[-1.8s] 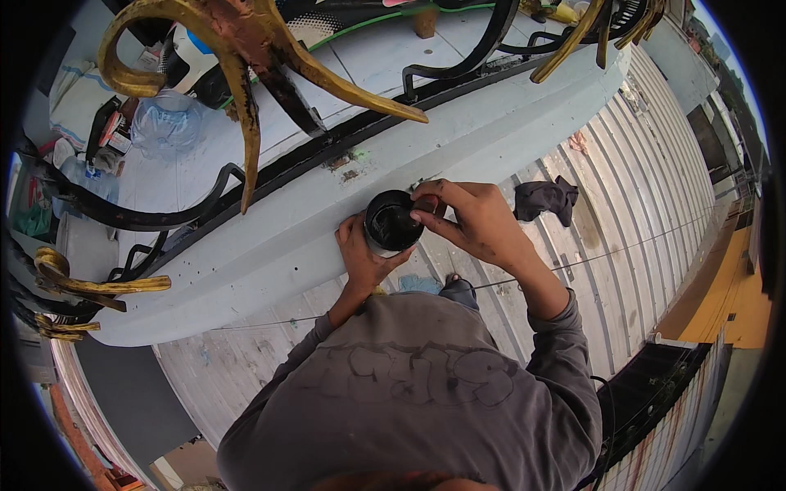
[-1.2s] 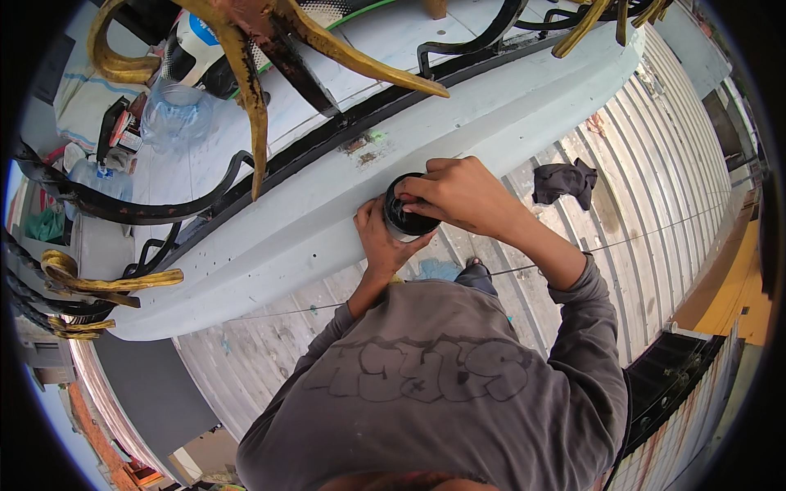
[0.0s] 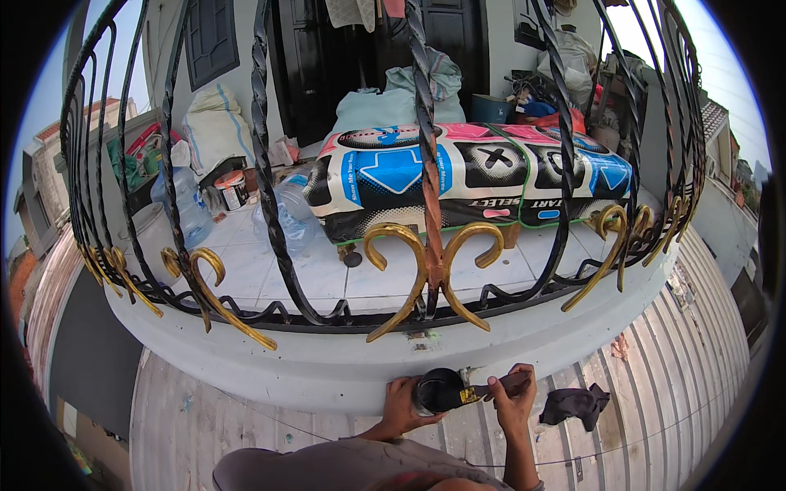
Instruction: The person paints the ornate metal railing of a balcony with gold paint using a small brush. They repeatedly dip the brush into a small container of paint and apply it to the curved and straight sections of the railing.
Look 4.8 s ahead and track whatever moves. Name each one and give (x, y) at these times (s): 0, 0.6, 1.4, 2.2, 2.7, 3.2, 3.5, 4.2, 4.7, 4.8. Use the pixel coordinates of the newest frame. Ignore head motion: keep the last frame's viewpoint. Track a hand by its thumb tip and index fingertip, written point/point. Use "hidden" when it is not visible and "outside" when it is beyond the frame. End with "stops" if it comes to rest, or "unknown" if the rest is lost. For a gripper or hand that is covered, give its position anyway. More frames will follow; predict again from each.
wooden-handled paintbrush with yellow band: (484, 390) (500, 385) (490, 382) (523, 383) (509, 0) (521, 42) (544, 117) (559, 131) (542, 190) (560, 176)
right hand: (498, 376)/(511, 373) (514, 374)/(524, 372) (514, 370)/(520, 372) (548, 368)/(549, 369) outside/(545, 6) (533, 24)/(549, 49) (535, 103)/(555, 114) (527, 144)/(550, 139) (516, 171)/(538, 169) (529, 175)/(550, 170)

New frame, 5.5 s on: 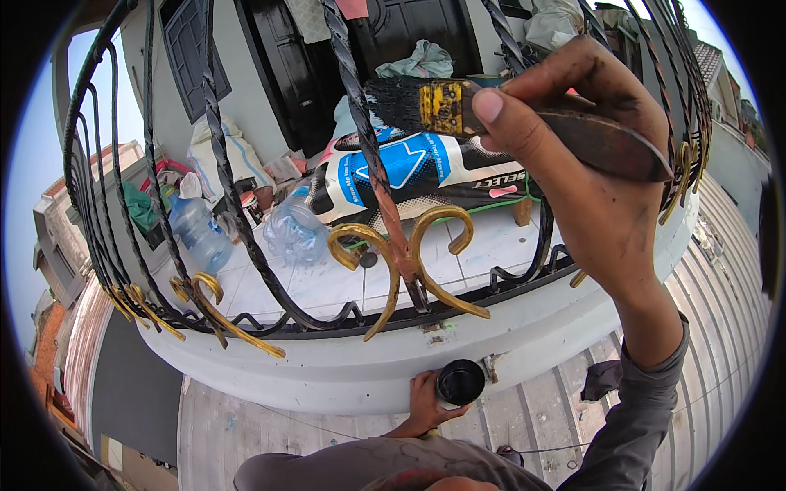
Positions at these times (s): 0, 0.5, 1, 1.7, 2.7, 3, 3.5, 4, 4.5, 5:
small can of black paint: (459, 383) (460, 384) (464, 384) (470, 384) (476, 390) stops
wooden-handled paintbrush with yellow band: (497, 113) (484, 220) (459, 228) (422, 161) (420, 366) (447, 343) (436, 282) (453, 370) (440, 376) (451, 362)
right hand: (475, 134)/(510, 132) (462, 210)/(488, 200) (439, 232)/(467, 211) (414, 177)/(430, 158) (438, 360)/(407, 377) (466, 339)/(454, 355) (447, 259)/(448, 251) (458, 374)/(455, 398) (443, 378)/(438, 385) (448, 368)/(447, 371)

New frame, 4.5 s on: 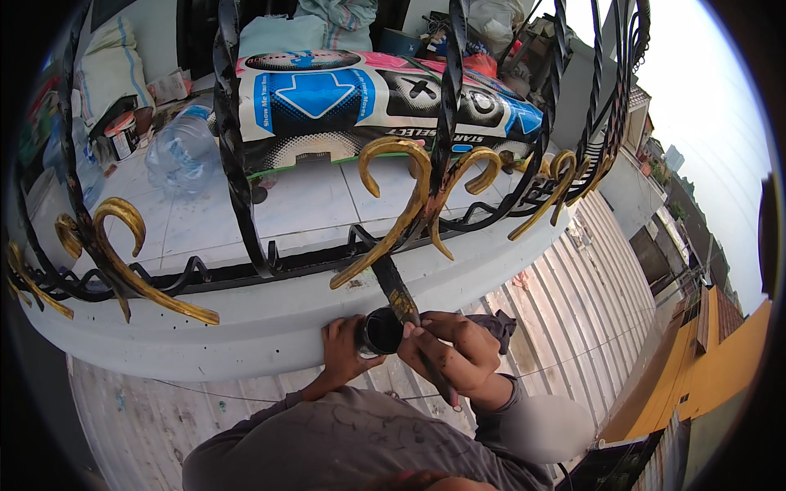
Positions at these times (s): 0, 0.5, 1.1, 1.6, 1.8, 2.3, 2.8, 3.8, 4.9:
wooden-handled paintbrush with yellow band: (410, 322) (451, 303) (530, 283) (502, 279) (557, 239) (405, 328) (460, 289) (493, 272) (589, 40)
right hand: (409, 323)/(416, 330) (438, 311)/(460, 311) (528, 278)/(562, 300) (504, 263)/(540, 269) (560, 230)/(595, 246) (406, 332)/(412, 343) (457, 300)/(460, 321) (495, 287)/(515, 292) (591, 39)/(614, 46)

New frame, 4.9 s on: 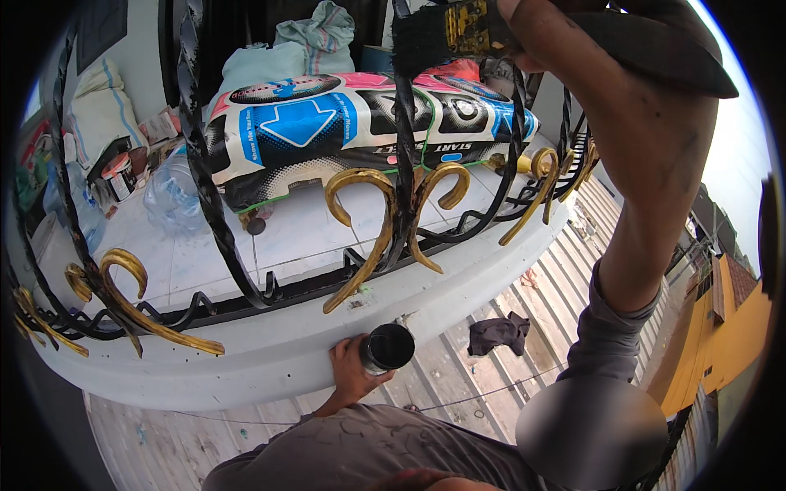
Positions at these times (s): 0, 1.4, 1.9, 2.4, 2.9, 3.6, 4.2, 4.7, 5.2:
small can of black paint: (387, 349) (371, 348) (371, 349) (375, 348) (377, 347) (369, 352) (381, 348) (372, 352) (374, 352)
wooden-handled paintbrush with yellow band: (528, 34) (532, 143) (537, 156) (542, 152) (526, 226) (401, 326) (422, 327) (403, 319) (427, 335)
right hand: (528, 33)/(556, 34) (511, 124)/(532, 124) (497, 154)/(528, 146) (519, 146)/(546, 143) (507, 195)/(539, 192) (400, 342)/(409, 353) (408, 347)/(419, 359) (408, 339)/(420, 346) (414, 349)/(430, 349)

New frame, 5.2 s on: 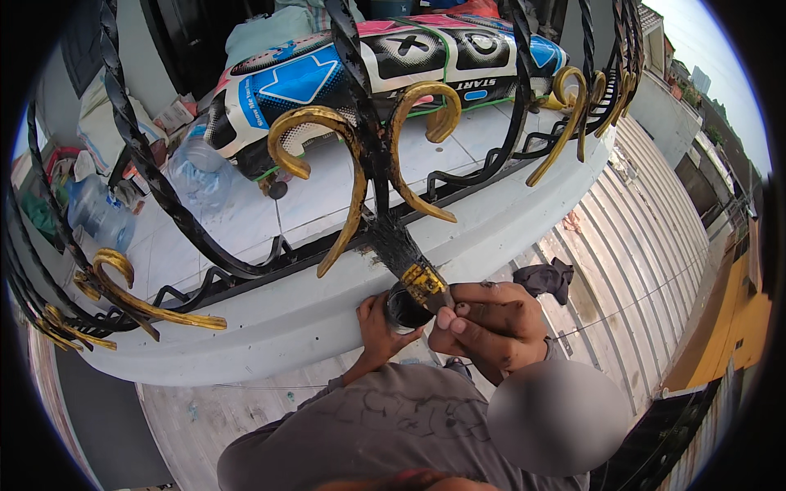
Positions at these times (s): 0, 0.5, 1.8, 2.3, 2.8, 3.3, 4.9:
small can of black paint: (407, 308) (402, 311) (398, 304) (392, 303) (374, 309) (367, 319) (302, 389)
wooden-handled paintbrush with yellow band: (437, 298) (414, 272) (410, 281) (403, 287) (377, 300) (369, 315) (297, 416)
left hand: (423, 329)/(391, 292) (421, 329)/(387, 293) (415, 326)/(385, 295) (411, 324)/(382, 296) (400, 327)/(367, 294) (399, 337)/(359, 312) (330, 404)/(310, 386)
right hand: (425, 314)/(439, 316) (413, 281)/(422, 285) (587, 169)/(579, 174) (579, 125)/(568, 148) (587, 117)/(569, 138) (583, 130)/(564, 143) unknown

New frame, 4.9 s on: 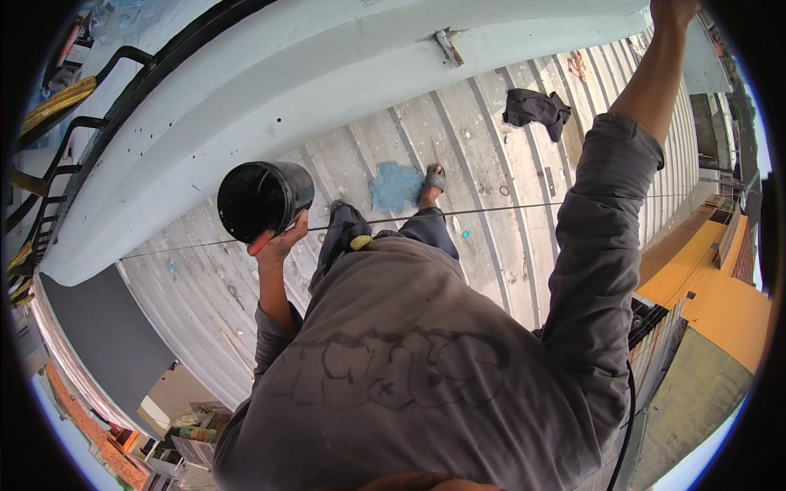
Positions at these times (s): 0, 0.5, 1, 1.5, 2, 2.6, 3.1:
small can of black paint: (264, 201) (298, 205) (317, 180) (331, 116) (382, 133) (537, 145) (625, 217)
wooden-handled paintbrush with yellow band: (262, 239) (291, 247) (295, 215) (315, 139) (384, 167) (539, 177) (635, 251)
left hand: (301, 216)/(274, 196) (315, 229)/(309, 209) (344, 215)/(333, 186) (354, 157)/(335, 122) (388, 172)/(364, 111) (301, 237)/(297, 239) (283, 173)/(298, 171)

